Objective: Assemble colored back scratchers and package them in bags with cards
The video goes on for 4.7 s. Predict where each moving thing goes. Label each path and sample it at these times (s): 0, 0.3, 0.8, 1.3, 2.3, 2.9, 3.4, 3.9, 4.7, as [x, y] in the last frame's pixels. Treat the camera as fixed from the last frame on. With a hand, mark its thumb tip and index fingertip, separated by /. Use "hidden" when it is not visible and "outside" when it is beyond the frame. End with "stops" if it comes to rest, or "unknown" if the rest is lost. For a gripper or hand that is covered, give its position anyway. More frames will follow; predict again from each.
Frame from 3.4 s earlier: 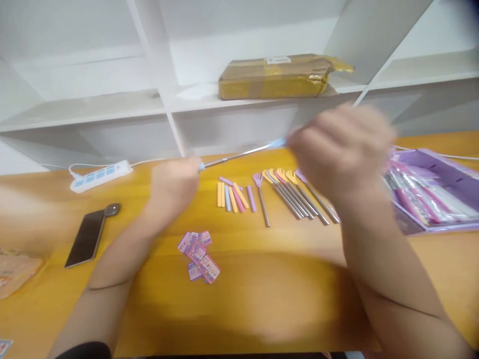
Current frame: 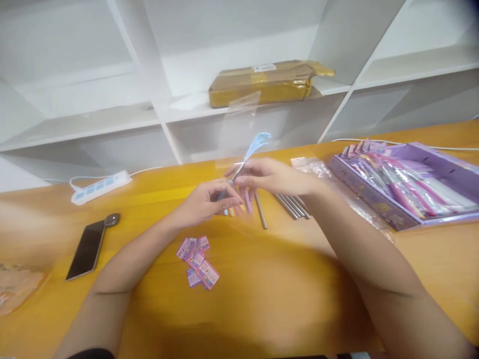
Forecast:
blue back scratcher: [241, 166] [245, 153] [274, 152] [256, 189] [252, 183] [251, 182] [221, 165] [196, 162] [188, 165]
clear plastic bag: [237, 135] [230, 143] [188, 158] [167, 153] [179, 160] [189, 159] [175, 150] [168, 153] [162, 150]
left hand: [246, 201]/[236, 207] [240, 195]/[230, 201] [204, 160]/[197, 170] [181, 149]/[182, 162] [204, 161]/[193, 171] [217, 172]/[211, 170] [197, 156]/[190, 156] [201, 159]/[201, 163] [220, 171]/[218, 172]
right hand: [233, 186]/[226, 184] [238, 161]/[237, 168] [276, 154]/[268, 167] [253, 201]/[267, 210] [249, 193]/[259, 207] [248, 193]/[228, 184] [245, 189]/[245, 193] [243, 181]/[257, 191] [244, 190]/[245, 194]

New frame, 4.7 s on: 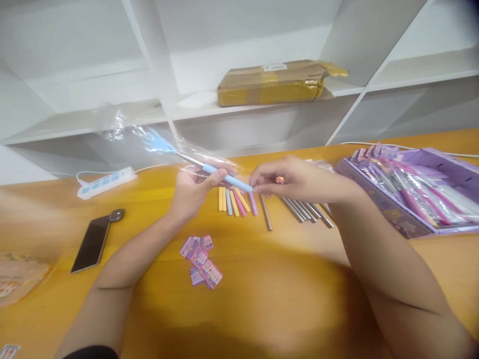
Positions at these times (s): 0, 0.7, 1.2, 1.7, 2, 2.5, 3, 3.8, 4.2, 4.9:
blue back scratcher: [196, 163] [186, 153] [189, 147] [197, 150] [206, 149] [206, 154] [203, 154] [200, 150] [198, 157] [201, 159]
clear plastic bag: [171, 147] [173, 141] [186, 141] [195, 148] [204, 146] [202, 148] [201, 150] [199, 147] [194, 152] [196, 154]
left hand: [228, 170]/[225, 171] [228, 173]/[228, 174] [243, 188]/[239, 182] [234, 175]/[231, 172] [245, 192]/[239, 186] [246, 208]/[246, 192] [245, 201]/[242, 191] [242, 195]/[236, 184] [245, 205]/[242, 202] [243, 206]/[240, 208]
right hand: [252, 190]/[252, 194] [238, 194]/[250, 178] [239, 182]/[251, 177] [258, 178]/[246, 179] [242, 191]/[246, 188] [241, 185]/[250, 188] [245, 181]/[252, 185] [244, 174]/[253, 180] [235, 199]/[252, 201] [240, 205]/[250, 211]

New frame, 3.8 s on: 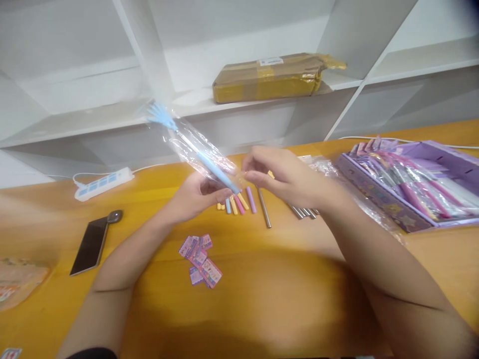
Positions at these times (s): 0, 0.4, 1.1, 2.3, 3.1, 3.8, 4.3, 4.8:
blue back scratcher: [195, 149] [193, 156] [196, 158] [209, 148] [216, 148] [224, 202] [226, 208] [228, 210]
clear plastic bag: [194, 146] [188, 151] [190, 153] [203, 136] [213, 143] [220, 187] [222, 198] [223, 194]
left hand: [238, 194]/[233, 183] [242, 203]/[239, 200] [240, 205]/[237, 207] [236, 202]/[226, 207] [233, 205]/[228, 208] [215, 169]/[208, 155] [209, 167]/[212, 163] [214, 173]/[216, 162]
right hand: [240, 173]/[250, 178] [231, 198]/[249, 199] [236, 204]/[247, 210] [239, 195]/[251, 208] [242, 194]/[245, 199] [220, 213]/[231, 208] [239, 251]/[250, 251] [207, 253]/[191, 246]

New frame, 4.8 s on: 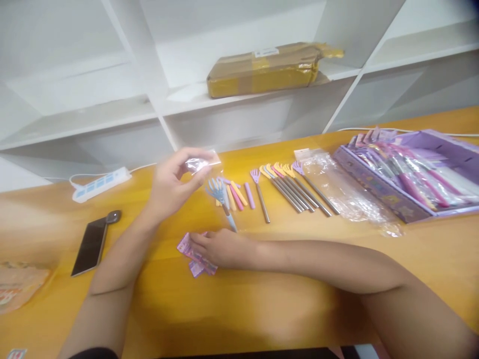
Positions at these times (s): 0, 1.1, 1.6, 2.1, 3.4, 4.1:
blue back scratcher: [225, 207] [219, 216] [219, 217] [216, 209] [223, 224] [218, 230]
clear plastic bag: [219, 191] [210, 197] [210, 199] [210, 190] [219, 216] [214, 220]
purple header card: hidden hidden hidden [194, 240] [219, 167] [210, 187]
left hand: [209, 170]/[211, 159] [192, 157]/[197, 158] [200, 168]/[203, 153] [204, 164]/[176, 159] [196, 176]/[190, 171] [196, 174]/[204, 160]
right hand: [206, 251]/[191, 244] [205, 248]/[199, 248] [202, 250]/[199, 247] [202, 242]/[197, 241] [244, 174]/[239, 172] [244, 180]/[227, 185]

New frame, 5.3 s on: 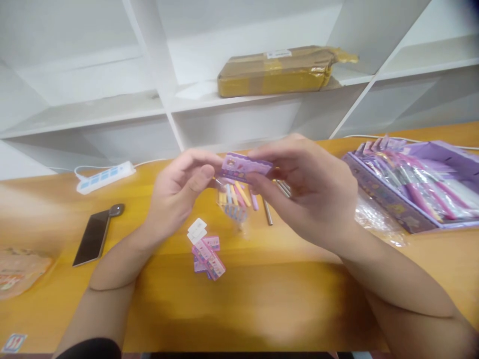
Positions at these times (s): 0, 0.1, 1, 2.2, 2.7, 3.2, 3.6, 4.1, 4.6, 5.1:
blue back scratcher: [237, 215] [240, 217] [235, 227] [234, 220] [236, 227] [235, 216] [226, 209] [226, 214] [233, 203] [233, 203]
clear plastic bag: [234, 207] [237, 209] [231, 219] [231, 214] [233, 223] [232, 214] [224, 207] [225, 213] [233, 205] [233, 206]
purple header card: [245, 168] [245, 170] [234, 192] [230, 188] [234, 203] [230, 191] [221, 188] [226, 198] [234, 179] [231, 182]
left hand: [214, 167]/[221, 168] [217, 168]/[215, 174] [220, 176]/[217, 177] [216, 168]/[219, 179] [223, 171]/[225, 184] [213, 166]/[213, 175] [200, 155]/[203, 164] [210, 163]/[212, 170] [221, 173]/[223, 160] [225, 174]/[223, 163]
right hand: [252, 181]/[246, 164] [254, 178]/[246, 167] [253, 193]/[236, 187] [256, 182]/[244, 186] [257, 190]/[242, 195] [252, 192]/[231, 179] [234, 211]/[221, 183] [235, 204]/[215, 192] [240, 183]/[221, 174] [239, 185]/[221, 181]

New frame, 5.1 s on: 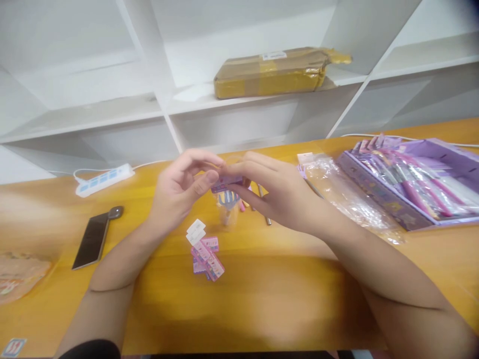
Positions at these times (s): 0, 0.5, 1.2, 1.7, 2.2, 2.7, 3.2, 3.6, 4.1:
purple header card: [227, 183] [225, 180] [226, 182] [226, 180] [224, 179] [223, 177] [227, 184] [223, 182] [220, 174]
left hand: [220, 176]/[218, 165] [213, 170]/[216, 166] [222, 179]/[219, 170] [226, 191]/[226, 173] [225, 194]/[227, 172] [228, 188]/[228, 173] [228, 195]/[224, 176] [219, 190]/[219, 175] [218, 187]/[219, 173]
right hand: [235, 186]/[217, 182] [230, 186]/[233, 142] [231, 188]/[225, 174] [227, 191]/[231, 176] [230, 188]/[223, 181] [229, 190]/[225, 190] [232, 191]/[224, 171] [247, 198]/[219, 168] [228, 218]/[226, 218]

